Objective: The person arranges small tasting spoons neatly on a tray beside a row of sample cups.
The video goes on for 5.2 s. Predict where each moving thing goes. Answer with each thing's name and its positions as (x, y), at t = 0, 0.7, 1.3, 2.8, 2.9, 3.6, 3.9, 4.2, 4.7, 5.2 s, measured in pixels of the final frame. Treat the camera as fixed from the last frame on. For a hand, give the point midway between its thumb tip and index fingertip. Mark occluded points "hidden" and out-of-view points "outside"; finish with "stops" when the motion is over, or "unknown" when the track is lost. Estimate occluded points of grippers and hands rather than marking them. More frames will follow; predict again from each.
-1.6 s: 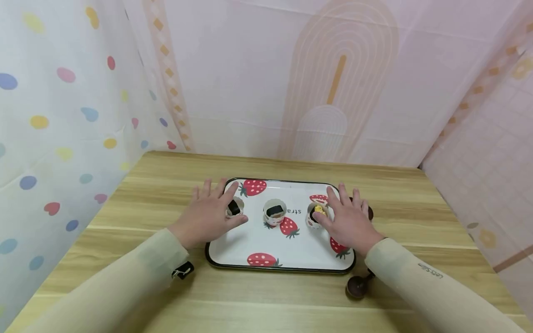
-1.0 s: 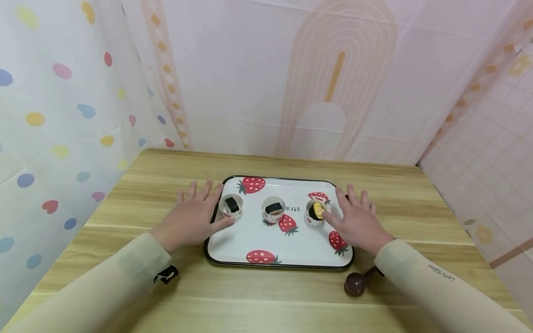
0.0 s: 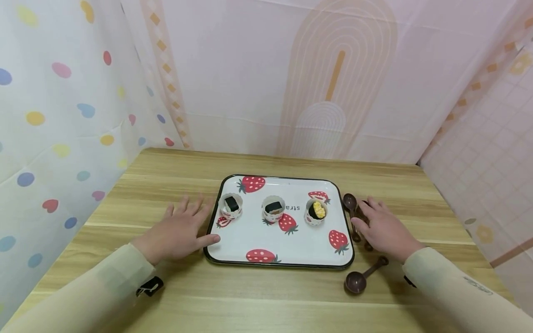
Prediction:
dark brown plastic spoon: (363, 277) (363, 277) (363, 276) (362, 273) (362, 273) (359, 258) (354, 237) (348, 223) (344, 205) (327, 202)
left hand: (206, 218) (209, 230) stops
right hand: (341, 209) (355, 227) (365, 255) (371, 267) (372, 268) (374, 268) (365, 258) (354, 248) (337, 237) (314, 232)

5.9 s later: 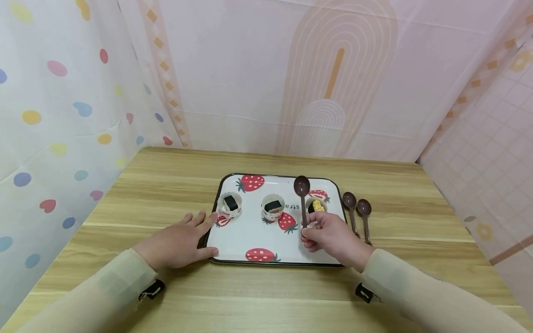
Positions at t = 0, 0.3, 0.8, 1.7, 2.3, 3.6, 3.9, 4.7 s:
dark brown plastic spoon: (303, 199) (292, 199) (275, 200) (253, 206) (253, 207) stops
right hand: (290, 229) (279, 229) (262, 231) (238, 234) stops

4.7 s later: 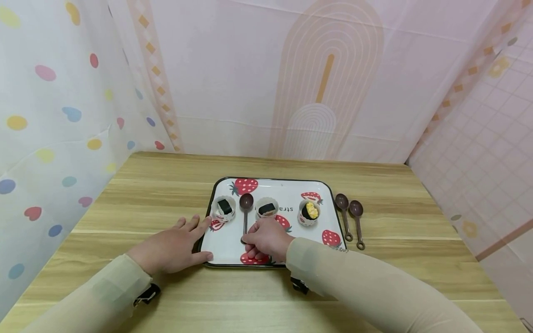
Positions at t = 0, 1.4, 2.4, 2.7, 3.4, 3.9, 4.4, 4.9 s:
right hand: (230, 240) (231, 237) (255, 217) (263, 209) (273, 204) unknown

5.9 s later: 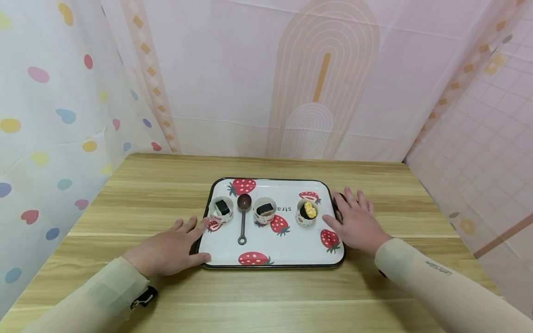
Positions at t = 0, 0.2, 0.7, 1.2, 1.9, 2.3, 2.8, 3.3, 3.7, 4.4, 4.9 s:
right hand: (316, 204) (323, 204) (334, 208) (341, 218) (343, 225) (344, 229) (345, 234) stops

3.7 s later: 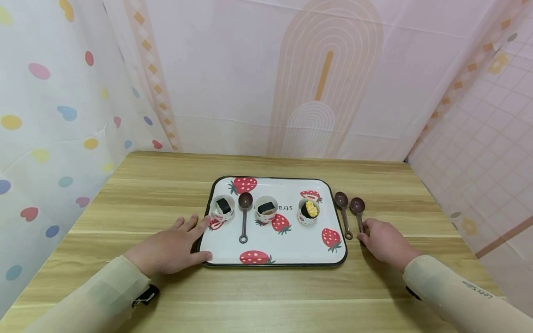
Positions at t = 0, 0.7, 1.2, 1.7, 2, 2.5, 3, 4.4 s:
dark brown plastic spoon: (359, 217) (361, 218) (364, 213) (359, 203) (353, 200) (338, 201) (320, 202) (295, 207)
right hand: (347, 235) (349, 234) (350, 234) (343, 225) (336, 223) (323, 225) (307, 227) (284, 231)

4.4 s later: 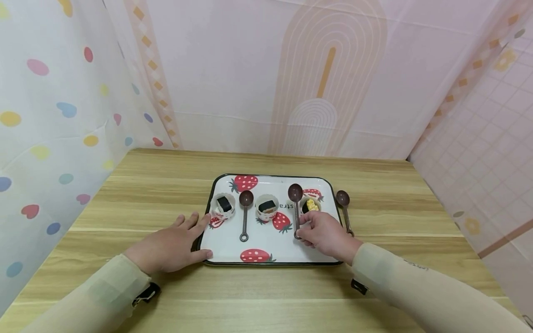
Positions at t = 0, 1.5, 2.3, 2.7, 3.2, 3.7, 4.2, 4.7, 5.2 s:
dark brown plastic spoon: (297, 205) (288, 211) stops
right hand: (284, 230) (276, 235) (275, 234) (274, 234) (275, 233) (275, 233) (275, 233) (275, 232) (283, 212)

